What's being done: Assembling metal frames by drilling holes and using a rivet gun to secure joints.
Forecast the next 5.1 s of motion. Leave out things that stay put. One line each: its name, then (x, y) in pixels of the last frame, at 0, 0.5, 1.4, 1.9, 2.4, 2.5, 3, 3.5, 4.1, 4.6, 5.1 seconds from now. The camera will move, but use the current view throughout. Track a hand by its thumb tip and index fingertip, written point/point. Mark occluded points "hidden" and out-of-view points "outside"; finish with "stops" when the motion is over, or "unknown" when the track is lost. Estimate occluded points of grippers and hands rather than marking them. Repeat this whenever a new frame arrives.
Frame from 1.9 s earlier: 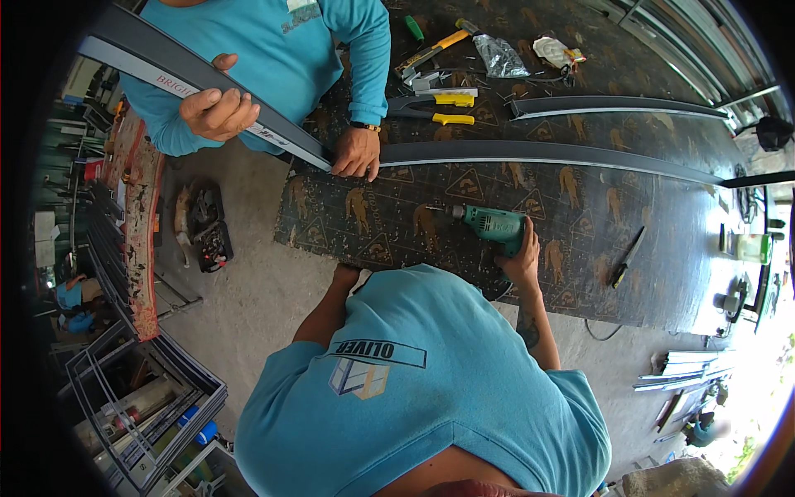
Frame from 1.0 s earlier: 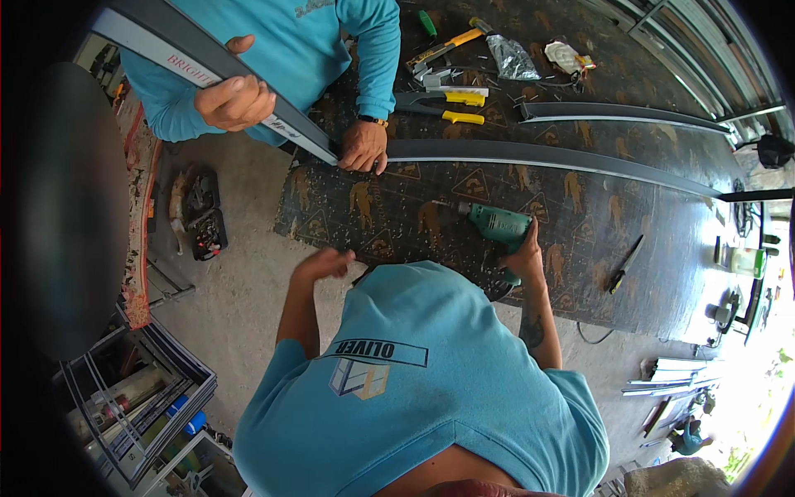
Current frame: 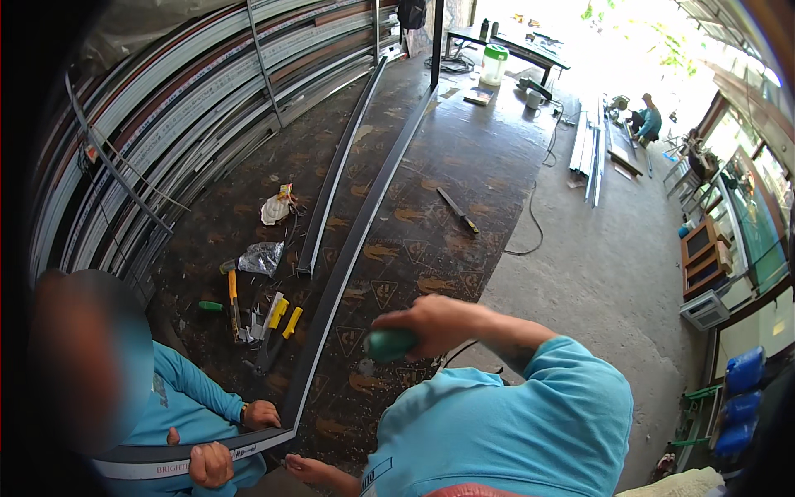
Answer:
green electric drill: (393, 343) (390, 355) (397, 343) (394, 347) (390, 345) (393, 344) (313, 353) (307, 383) (304, 384) stops
left hand: (290, 453)/(290, 453) (318, 440)/(313, 442) (353, 471)/(356, 471) (274, 446)/(251, 446) (301, 437)/(289, 446) (304, 440)/(288, 447) (304, 437)/(289, 439) (303, 436)/(296, 435) (299, 432)/(293, 431) (300, 432)/(293, 434) (302, 437)/(287, 431)
right hand: (413, 353)/(380, 327) (417, 350)/(381, 345) (418, 336)/(379, 328) (422, 341)/(383, 331) (419, 338)/(381, 327) (420, 334)/(382, 325) (328, 354)/(321, 342) (314, 385)/(313, 379) (308, 386)/(310, 382) (311, 385)/(302, 381) (311, 387)/(300, 381)

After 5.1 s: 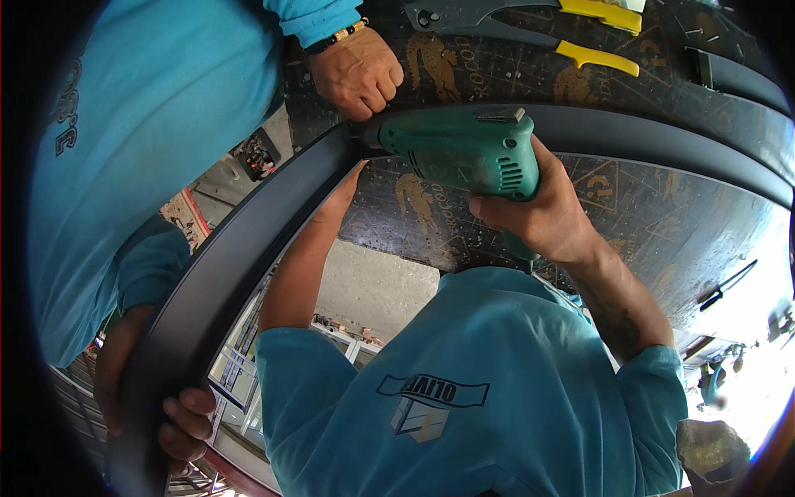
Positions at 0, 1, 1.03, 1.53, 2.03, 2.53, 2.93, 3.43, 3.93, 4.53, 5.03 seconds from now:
green electric drill: (466, 152) (443, 183) (443, 185) (417, 204) (408, 210) (397, 217) (403, 218) (402, 200) (438, 137) (662, 249) (673, 251)
yellow-handled rivet gun: (532, 25) (532, 25) (532, 25) (532, 25) (532, 25) (532, 25) (532, 25) (532, 25) (532, 25) (532, 25) outside
left hand: (363, 149)/(352, 129) (360, 153)/(349, 135) (359, 153)/(349, 135) (356, 156)/(349, 141) (354, 158)/(348, 144) (353, 155)/(348, 142) (355, 153)/(353, 144) (330, 143)/(335, 128) (353, 148)/(342, 134) (427, 192)/(397, 187) outside/(433, 16)
right hand: (480, 207)/(476, 143) (467, 235)/(461, 148) (467, 233)/(464, 146) (458, 252)/(442, 166) (449, 251)/(432, 171) (451, 253)/(412, 178) (451, 248)/(415, 174) (444, 237)/(418, 162) (456, 197)/(454, 117) (667, 284)/(657, 250) (690, 250)/(722, 228)

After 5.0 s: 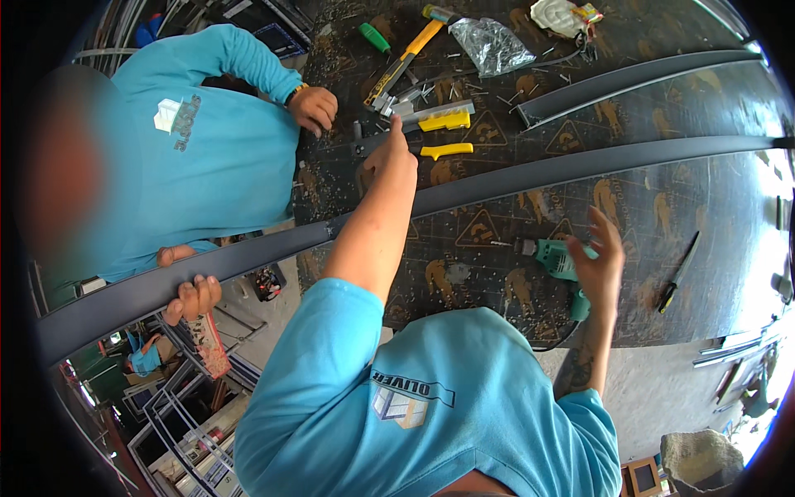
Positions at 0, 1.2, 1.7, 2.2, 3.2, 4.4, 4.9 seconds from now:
yellow-handled rivet gun: (419, 134) (408, 248) (422, 331) (374, 312) (362, 276) (342, 285) (348, 278)
left hand: (392, 119)/(378, 156) (426, 223)/(418, 181) (446, 306)/(454, 265) (406, 296)/(409, 269) (366, 228)/(368, 231) (353, 239)/(338, 231) (354, 239)/(340, 230)
right hand: (573, 244)/(594, 211) (403, 121)/(402, 104) (435, 255)/(434, 235) (406, 261)/(379, 248) (382, 286)/(384, 253) (352, 289)/(347, 298) (371, 297)/(370, 294)

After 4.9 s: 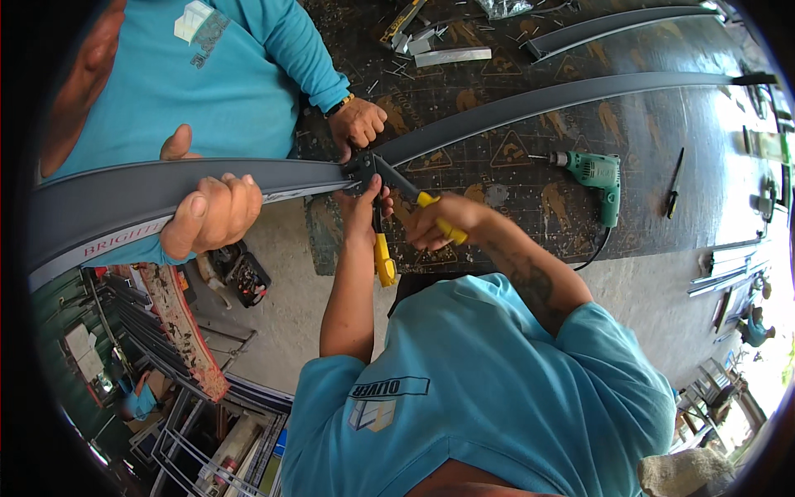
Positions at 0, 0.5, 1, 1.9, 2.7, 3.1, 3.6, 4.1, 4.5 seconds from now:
green electric drill: (596, 173) (596, 173) (596, 173) (596, 173) (596, 173) (589, 168) (529, 148) (426, 144) (420, 142)
yellow-handled rivet gun: (391, 209) (387, 215) (379, 216) (623, 170) (645, 202) stops
left hand: (381, 176)/(357, 176) (379, 180)/(354, 180) (374, 176)/(361, 178) (394, 214)/(393, 206) (441, 179)/(440, 174) (353, 210)/(333, 220) (324, 181)/(305, 182) (324, 182)/(308, 173) (334, 190)/(314, 170)
right hand: (411, 235)/(405, 236) (396, 250)/(390, 254) (378, 254)/(378, 262) (585, 220)/(590, 197) (626, 225)/(640, 215) (597, 184)/(594, 179) (551, 173)/(531, 158) (446, 166)/(437, 148) (440, 166)/(432, 148)

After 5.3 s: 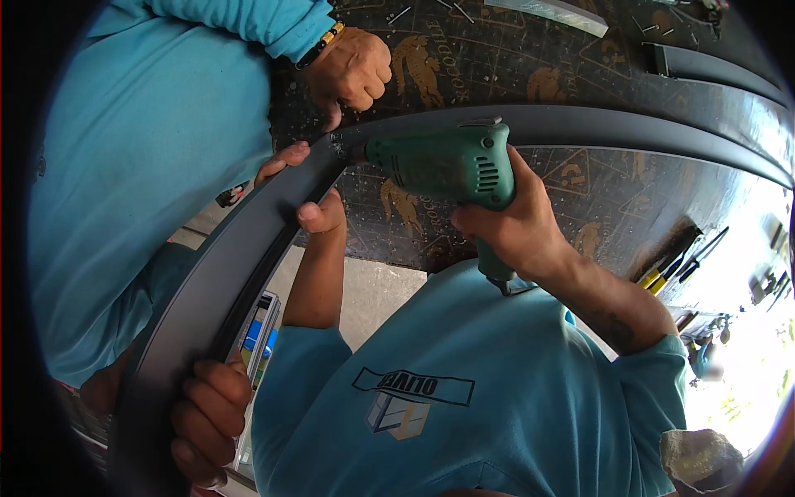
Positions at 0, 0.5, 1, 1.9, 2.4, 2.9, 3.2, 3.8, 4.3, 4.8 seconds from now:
green electric drill: (447, 164) (440, 167) (437, 166) (417, 187) (441, 123) (611, 211) (610, 228) (623, 239) stops
left hand: (302, 208)/(287, 160) (304, 209)/(294, 157) (299, 200)/(288, 154) (292, 197)/(288, 147) (317, 189)/(303, 142) (318, 168)/(295, 135) (325, 142)/(305, 118) (544, 27)/(523, 8) outside outside
right hand: (465, 214)/(468, 159) (456, 215)/(469, 155) (455, 217)/(465, 155) (448, 235)/(443, 152) (460, 173)/(458, 112) (616, 262)/(615, 211) (614, 258)/(609, 230) (645, 261)/(663, 261) (636, 259)/(648, 264) (637, 262)/(651, 267)

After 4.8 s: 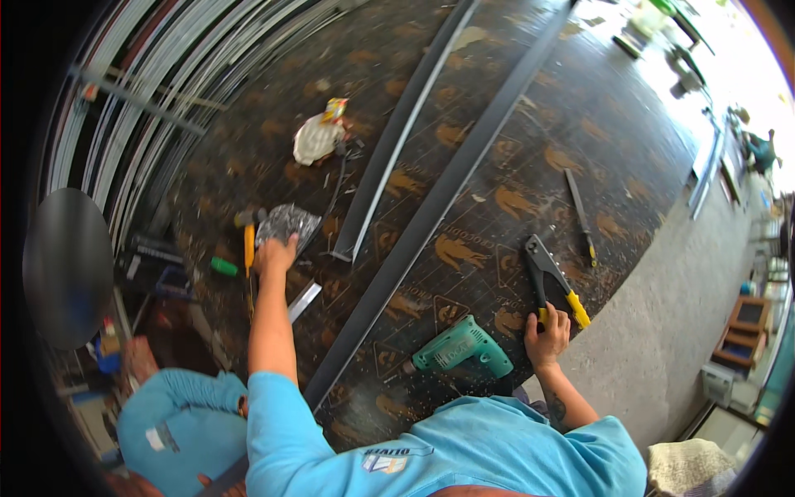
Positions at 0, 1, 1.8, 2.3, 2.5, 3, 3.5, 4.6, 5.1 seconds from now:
yellow-handled rivet gun: (551, 282) (549, 286) (551, 284) (463, 370) (425, 397) (417, 405) (411, 408) (351, 422) (342, 423)
left hand: (294, 238)/(276, 247) (291, 236)/(286, 233) (281, 280)/(277, 277) (317, 293)/(316, 292) (333, 318)/(323, 306) (335, 345)/(321, 328) (316, 344)/(310, 323) (327, 397)/(308, 399) (324, 401)/(309, 414)
right hand: (535, 316)/(549, 303) (528, 317)/(542, 305) (539, 309)/(544, 294) (499, 393)/(483, 373) (466, 408)/(448, 392) (464, 412)/(444, 397) (453, 412)/(436, 398) (372, 415)/(372, 418) (359, 418)/(364, 426)

